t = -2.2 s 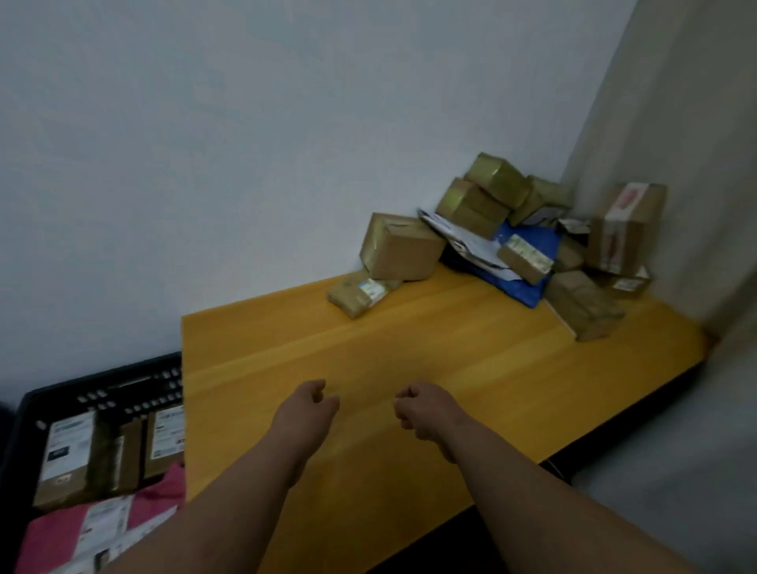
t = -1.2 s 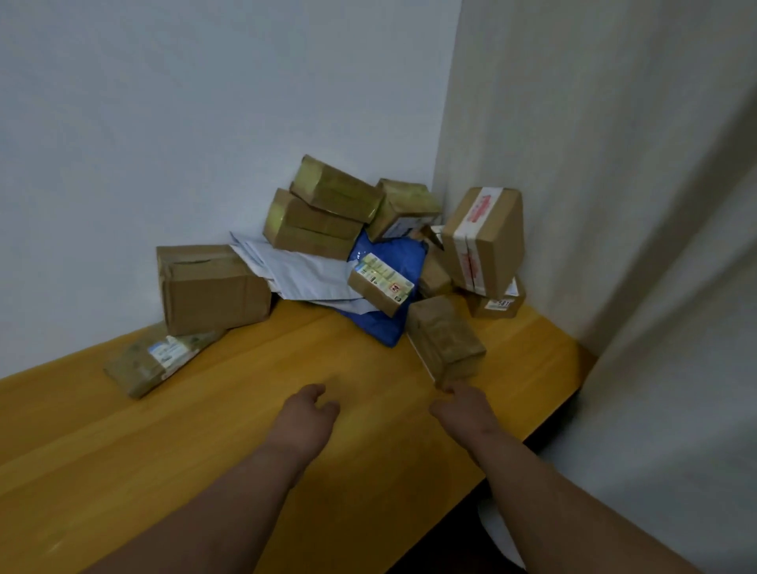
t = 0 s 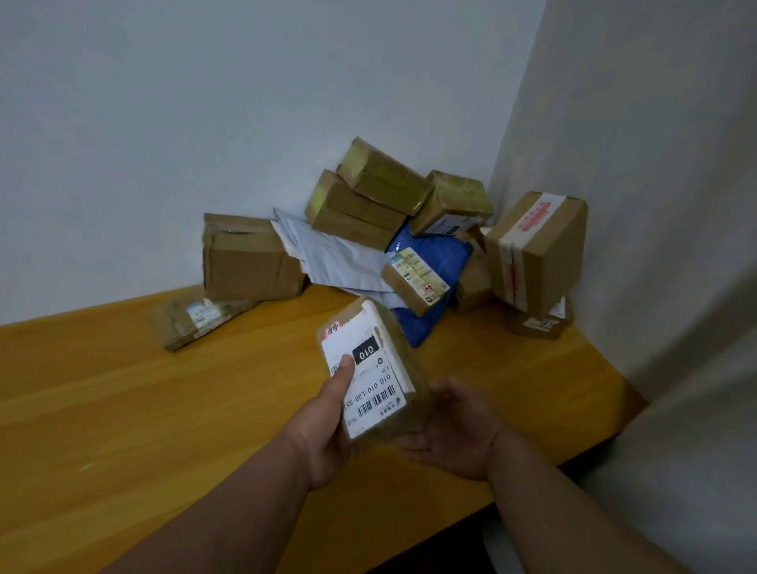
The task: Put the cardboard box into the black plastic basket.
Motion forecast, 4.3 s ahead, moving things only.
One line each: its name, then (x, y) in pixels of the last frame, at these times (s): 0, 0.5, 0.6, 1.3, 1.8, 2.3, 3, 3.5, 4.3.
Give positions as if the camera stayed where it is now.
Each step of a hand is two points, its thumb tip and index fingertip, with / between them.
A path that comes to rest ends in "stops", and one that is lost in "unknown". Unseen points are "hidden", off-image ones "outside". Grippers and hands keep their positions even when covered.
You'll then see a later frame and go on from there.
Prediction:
small cardboard box with 010 label: (374, 372) (252, 400) (245, 401) (231, 409) outside outside outside outside outside
left hand: (355, 359)/(376, 376) (216, 383)/(224, 364) (208, 386)/(212, 361) (164, 404)/(137, 409) outside outside outside outside outside
right hand: (420, 391)/(387, 395) (278, 397)/(277, 391) (252, 415)/(268, 392) (271, 389)/(273, 388) outside outside outside outside outside

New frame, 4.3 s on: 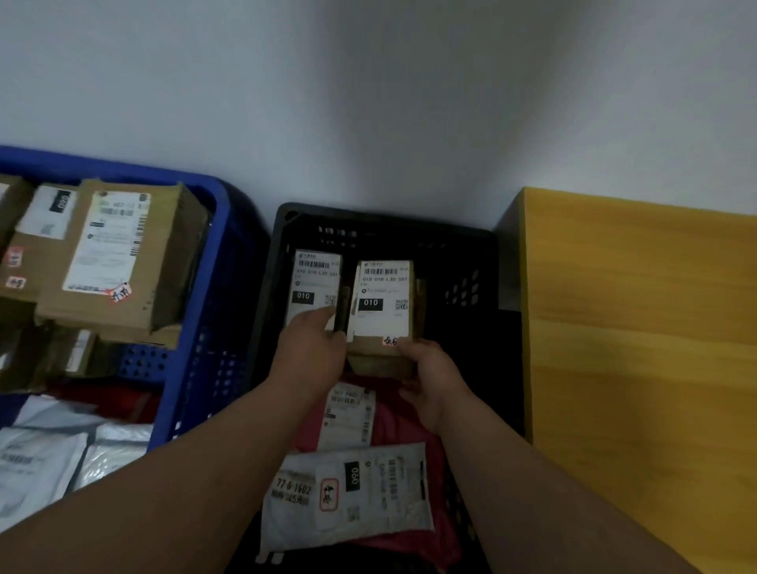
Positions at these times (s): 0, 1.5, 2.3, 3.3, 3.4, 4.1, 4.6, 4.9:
small cardboard box with 010 label: (382, 315) (377, 303) (368, 295) stops
left hand: (337, 328)/(331, 303) (353, 364)/(343, 319) outside/(554, 494) outside outside outside outside unknown
right hand: (393, 345)/(399, 338) (381, 352)/(393, 327) outside/(697, 565) outside outside outside outside outside

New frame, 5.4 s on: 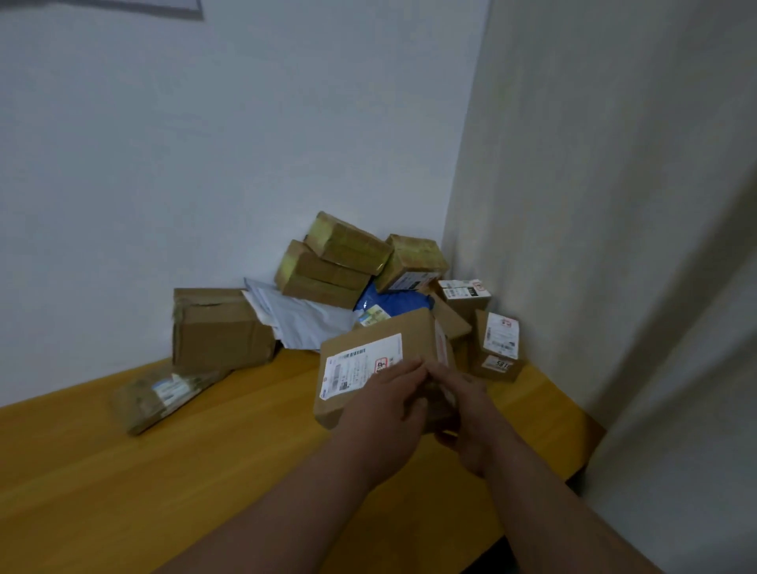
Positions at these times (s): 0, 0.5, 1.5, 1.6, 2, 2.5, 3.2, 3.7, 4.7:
large cardboard box with red-and-white tape: (383, 366) (325, 384) (191, 483) (119, 509) outside outside outside outside outside
left hand: (423, 394)/(431, 355) (279, 402)/(242, 386) (63, 508)/(20, 521) outside outside outside outside outside outside
right hand: (421, 366)/(433, 372) (383, 397)/(379, 383) (237, 497)/(247, 474) (154, 528)/(170, 502) outside outside outside outside outside

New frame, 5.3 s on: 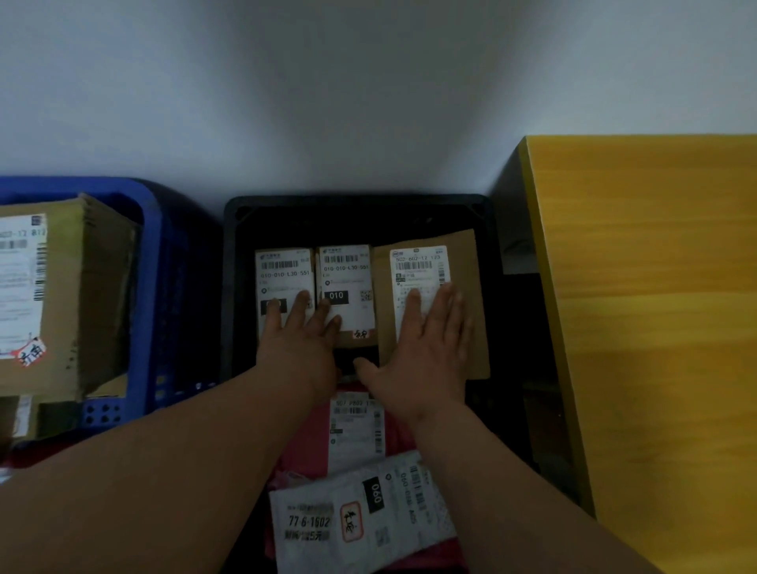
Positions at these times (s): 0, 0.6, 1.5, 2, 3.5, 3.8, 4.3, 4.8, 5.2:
left hand: (345, 364)/(339, 304) (356, 373)/(339, 305) (380, 466)/(387, 414) (362, 382)/(344, 322) outside outside outside outside outside
right hand: (360, 355)/(421, 284) (374, 331)/(420, 276) (401, 369)/(403, 296) (412, 362)/(399, 293) outside outside outside outside outside

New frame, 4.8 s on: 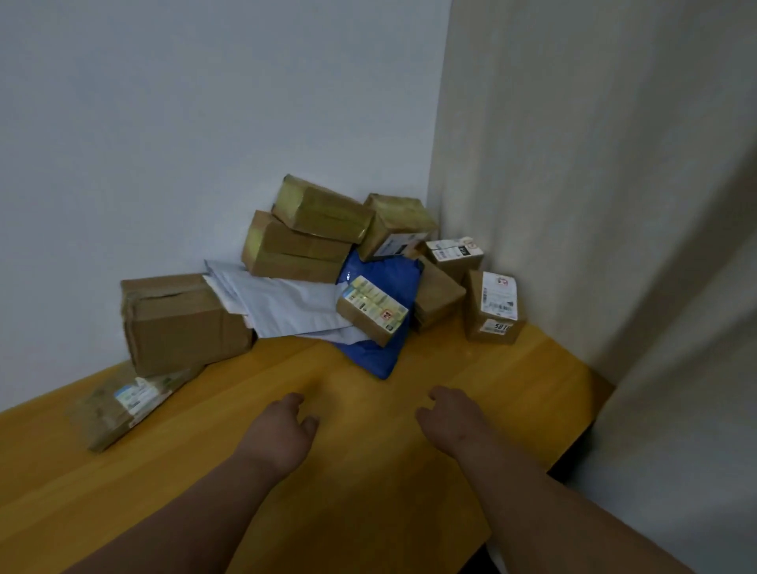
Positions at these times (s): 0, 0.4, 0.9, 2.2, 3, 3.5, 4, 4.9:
small cardboard box with red-stamped label: (494, 307) (495, 296) (495, 302) (251, 366) outside outside hidden hidden
left hand: (315, 409)/(300, 388) (410, 350)/(395, 347) (397, 352)/(387, 351) (250, 421)/(233, 405) outside outside unknown
right hand: (416, 404)/(431, 387) (475, 319)/(515, 299) (469, 321)/(511, 300) (316, 337)/(313, 339) outside/(48, 463) outside outside unknown

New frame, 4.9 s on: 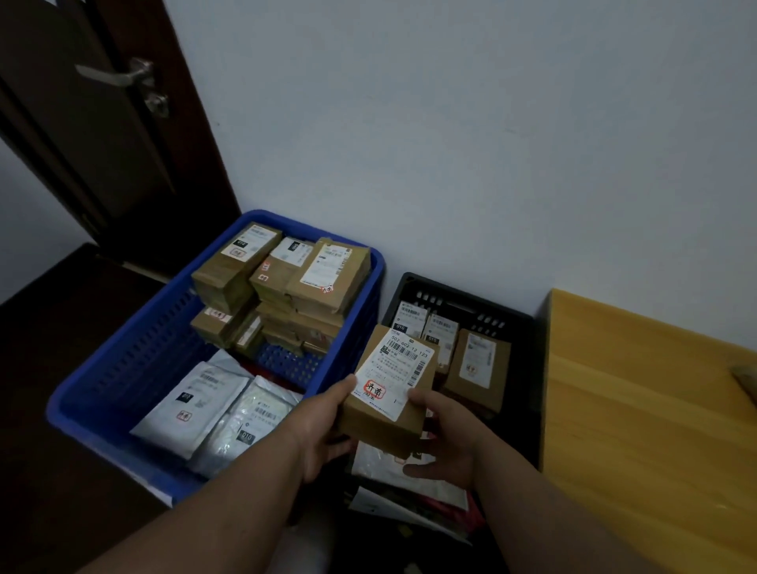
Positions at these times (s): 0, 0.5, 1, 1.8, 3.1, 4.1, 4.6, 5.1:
small cardboard box with red-stamped label: (389, 387) (425, 365) (447, 366) (502, 330) (518, 345) (505, 329) (488, 331) (465, 334)
left hand: (357, 378)/(363, 394) (394, 367)/(395, 382) (418, 383)/(419, 381) (481, 356)/(492, 348) (455, 414)/(452, 395) (475, 355)/(470, 357) (462, 348)/(462, 348) (432, 355)/(435, 349)
right hand: (403, 397)/(403, 406) (431, 379)/(427, 388) (452, 384)/(450, 389) (493, 357)/(500, 347) (492, 435)/(491, 442) (489, 362)/(499, 359) (482, 367)/(497, 369) (463, 374)/(484, 362)

